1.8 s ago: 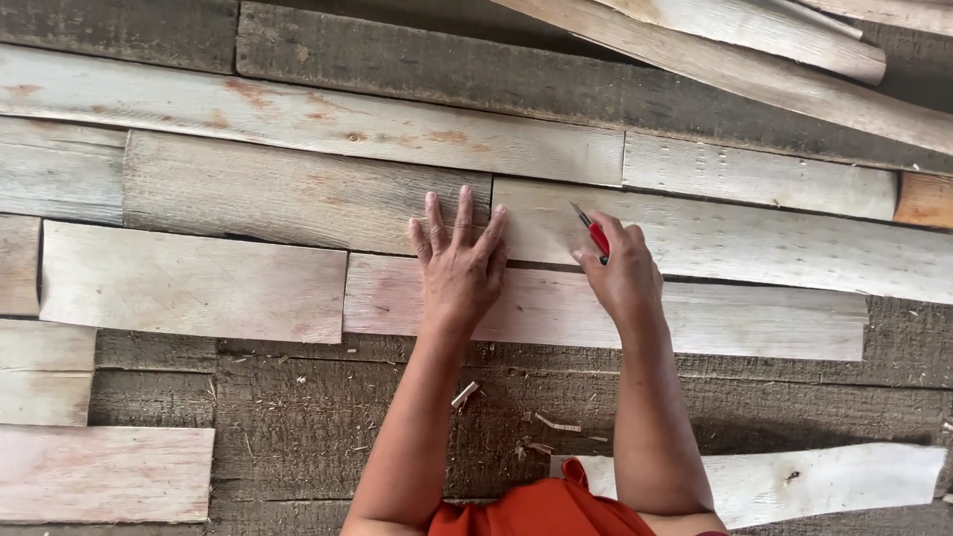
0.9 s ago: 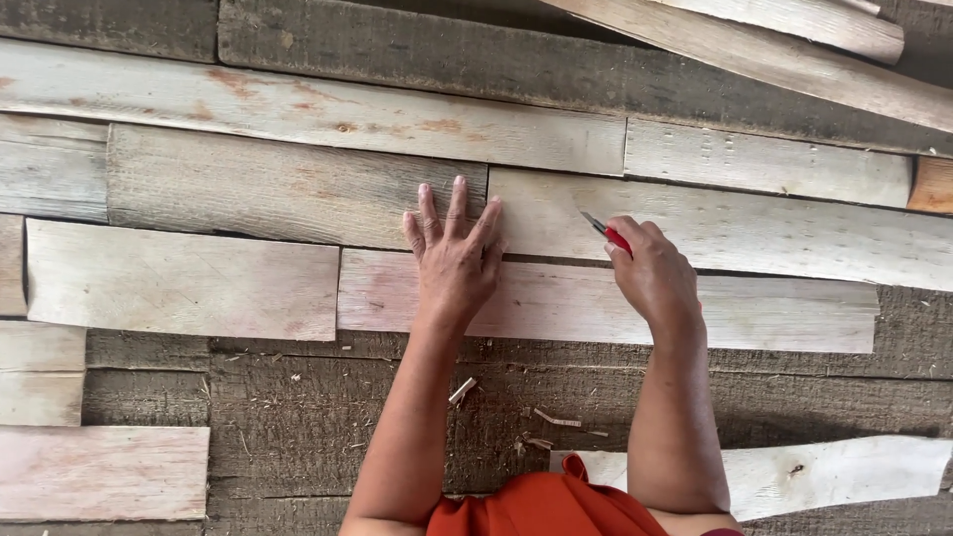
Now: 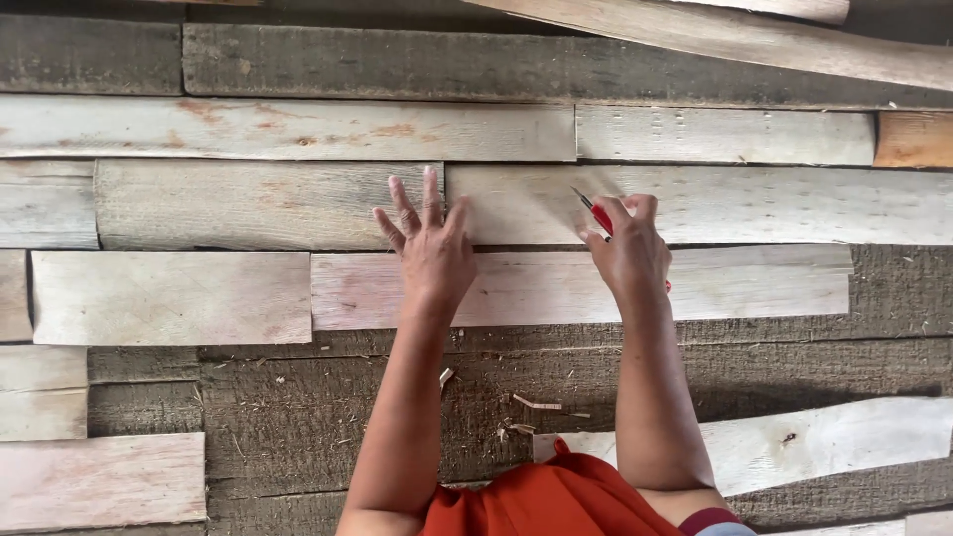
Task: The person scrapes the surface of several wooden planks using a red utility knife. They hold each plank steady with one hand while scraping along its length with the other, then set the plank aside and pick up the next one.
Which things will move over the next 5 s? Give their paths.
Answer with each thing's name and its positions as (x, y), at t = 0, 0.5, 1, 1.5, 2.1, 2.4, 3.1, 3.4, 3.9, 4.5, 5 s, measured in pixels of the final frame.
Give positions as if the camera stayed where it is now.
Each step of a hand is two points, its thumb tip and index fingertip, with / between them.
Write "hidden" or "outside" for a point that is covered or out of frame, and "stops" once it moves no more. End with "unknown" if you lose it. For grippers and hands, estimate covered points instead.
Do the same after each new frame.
red utility knife: (600, 216) (600, 220) (572, 279) (584, 313) (744, 337) (863, 300) (886, 242) (884, 242) (889, 237) stops
left hand: (462, 241)/(467, 203) (528, 249)/(524, 219) (513, 285)/(499, 244) (530, 307)/(513, 261) (680, 364)/(666, 316) (769, 314)/(753, 265) (817, 243)/(812, 195) (795, 244)/(801, 197) (800, 240)/(797, 194) (802, 237)/(796, 196) (808, 238)/(802, 195)
right hand: (586, 236)/(599, 205) (586, 236)/(599, 205) (560, 305)/(567, 262) (574, 333)/(579, 296) (731, 354)/(738, 330) (847, 311)/(862, 292) (868, 254)/(887, 230) (870, 246)/(888, 228) (878, 240)/(894, 225) (872, 235)/(886, 214) (877, 234)/(889, 206)

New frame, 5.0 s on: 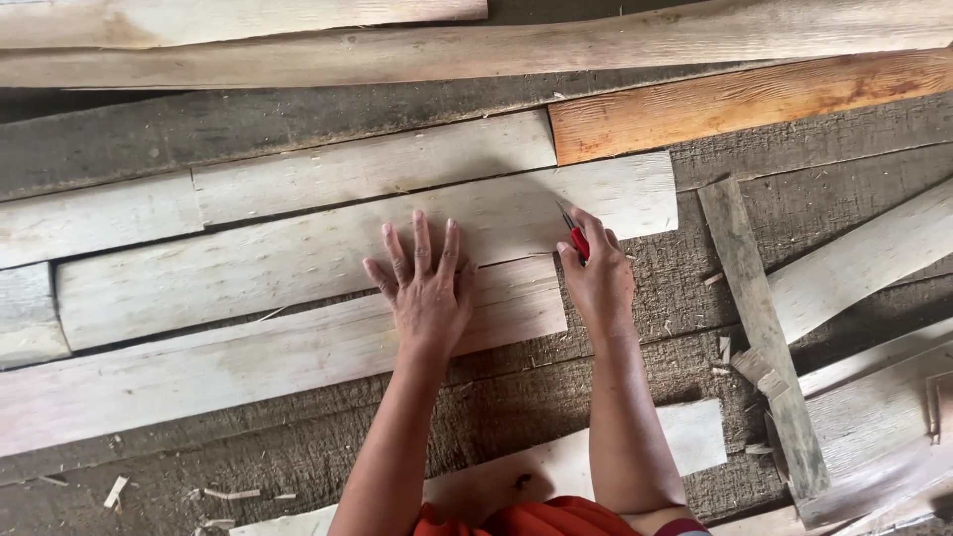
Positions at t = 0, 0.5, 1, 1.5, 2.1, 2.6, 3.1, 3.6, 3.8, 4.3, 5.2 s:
red utility knife: (579, 241) (575, 288) (499, 467) (433, 511) outside outside outside outside outside outside outside
long white plank with a dark knot: (487, 490) (487, 490) (481, 493) outside outside outside outside outside outside outside outside
left hand: (472, 268)/(454, 223) (451, 315)/(430, 276) (430, 485)/(428, 457) outside outside outside outside outside outside outside outside
right hand: (566, 245)/(576, 211) (556, 300)/(565, 286) (498, 497)/(492, 470) outside/(424, 514) outside outside outside outside outside outside outside

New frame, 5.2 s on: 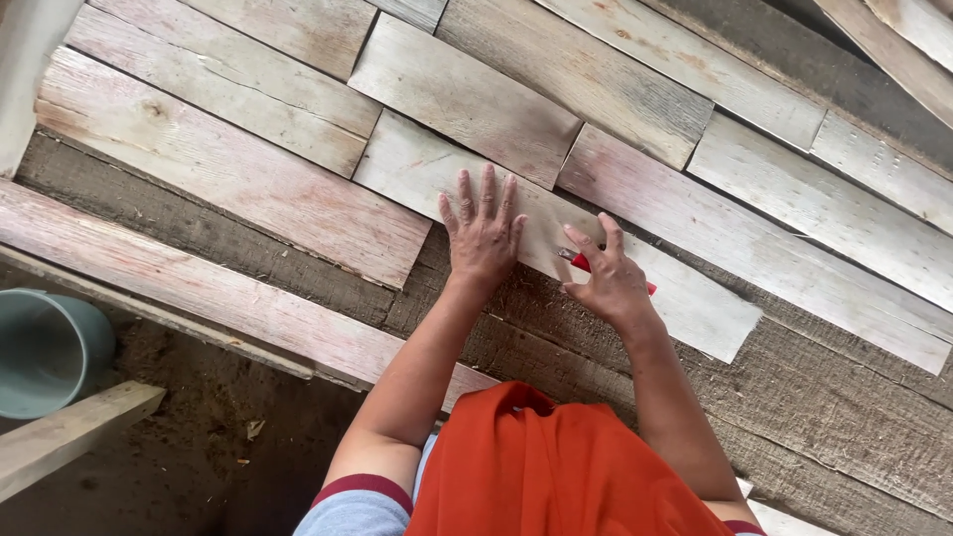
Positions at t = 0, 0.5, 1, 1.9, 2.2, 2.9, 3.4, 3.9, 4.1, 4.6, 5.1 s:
red utility knife: (582, 262) (580, 262) (580, 262) (580, 264) (581, 264) (581, 260) (580, 266) (585, 248) (576, 234) (556, 212) (543, 129)
left hand: (522, 214)/(513, 176) (524, 213)/(515, 175) (521, 214)/(514, 174) (522, 216)/(513, 177) (526, 215)/(513, 175) (528, 215)/(512, 175) (526, 216)/(510, 176) (517, 204)/(506, 170) (519, 184)/(503, 144) (519, 175)/(499, 134) (520, 177)/(502, 133)
right hand: (566, 290)/(565, 230) (568, 288)/(566, 230) (567, 286)/(567, 228) (568, 282)/(565, 226) (571, 285)/(567, 230) (568, 272)/(571, 230) (571, 282)/(568, 229) (572, 257)/(573, 219) (568, 238)/(564, 205) (549, 218)/(543, 188) (542, 136)/(542, 90)

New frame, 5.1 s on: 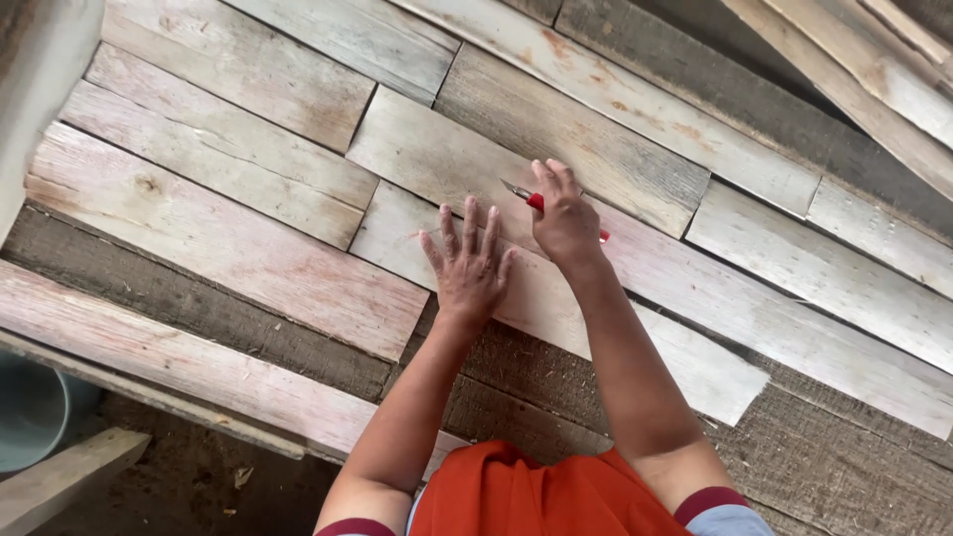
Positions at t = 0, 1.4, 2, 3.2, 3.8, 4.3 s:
red utility knife: (538, 203) (653, 367) (631, 440) (527, 362) (559, 389) (582, 401)
short beige plank: (462, 171) (594, 394) (575, 453) (559, 432) (554, 428) (554, 424)
left hand: (514, 253)/(496, 210) (555, 389)/(542, 374) (581, 453)/(545, 410) (594, 450)/(533, 389) (589, 446)/(536, 387) (589, 441)/(535, 385)
right hand: (536, 209)/(536, 166) (644, 373)/(654, 331) (624, 463)/(616, 430) (530, 373)/(538, 365) (560, 399)/(568, 391) (589, 415)/(595, 408)

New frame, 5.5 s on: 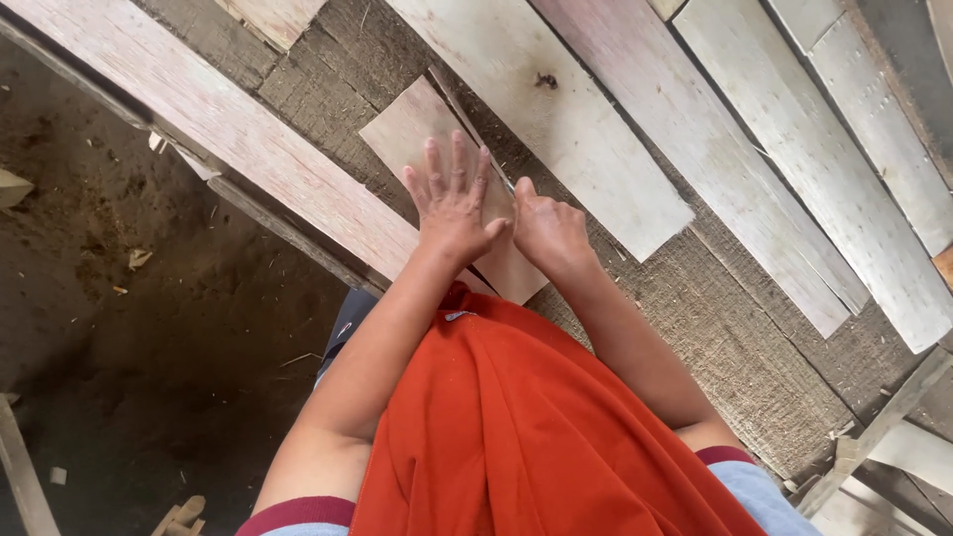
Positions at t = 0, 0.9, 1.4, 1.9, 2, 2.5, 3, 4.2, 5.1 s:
red utility knife: (515, 194) (534, 218) (532, 206) (520, 193) (521, 194) (520, 193) (519, 192) (545, 226) (562, 249)
left hand: (508, 225)/(489, 148) (517, 231)/(491, 154) (523, 239)/(493, 156) (517, 237)/(492, 156) (517, 237)/(492, 155) (517, 238)/(493, 155) (518, 238)/(492, 156) (527, 243)/(493, 154) (531, 241)/(494, 154)
right hand: (516, 209)/(524, 209) (540, 234)/(544, 234) (528, 214)/(539, 216) (517, 206)/(531, 206) (520, 206)/(533, 206) (518, 205)/(532, 206) (517, 205)/(531, 205) (547, 242)/(556, 240) (567, 264)/(573, 266)

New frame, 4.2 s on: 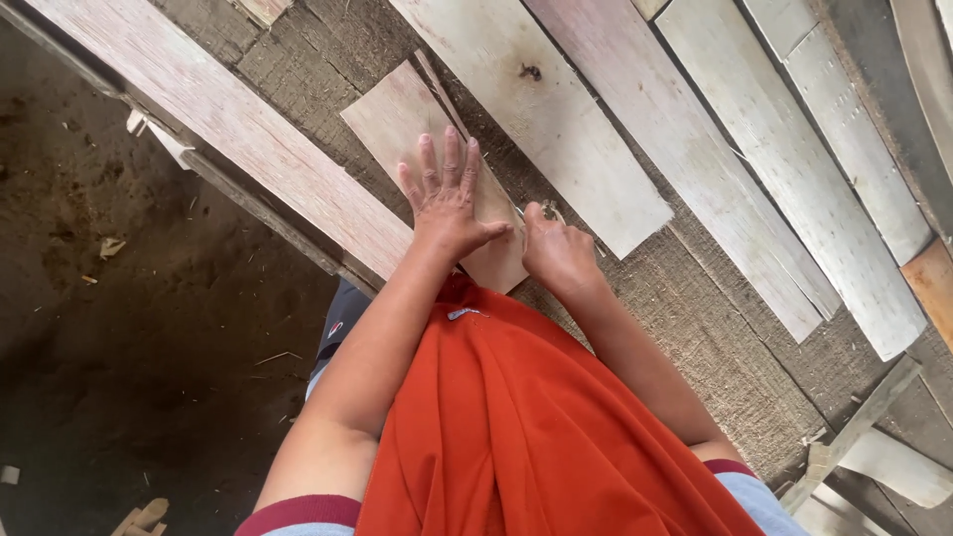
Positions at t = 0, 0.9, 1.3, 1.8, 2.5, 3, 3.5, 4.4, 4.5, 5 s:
red utility knife: (524, 217) (540, 241) (570, 281) (506, 194) (495, 180) (532, 230) (550, 260) (524, 203) (515, 204) (538, 207)
left hand: (506, 234)/(474, 142) (510, 232)/(475, 141) (510, 235)/(478, 140) (503, 215)/(470, 141) (501, 224)/(470, 141) (507, 231)/(473, 141) (510, 232)/(474, 140) (498, 226)/(468, 142) (497, 226)/(468, 142) (486, 198)/(427, 122)
right hand: (526, 233)/(535, 232) (545, 256)/(551, 258) (569, 296)/(574, 299) (502, 202)/(515, 200) (492, 190)/(509, 193) (530, 245)/(542, 246) (554, 278)/(560, 279) (510, 212)/(520, 213) (507, 218)/(518, 216) (521, 219)/(527, 221)

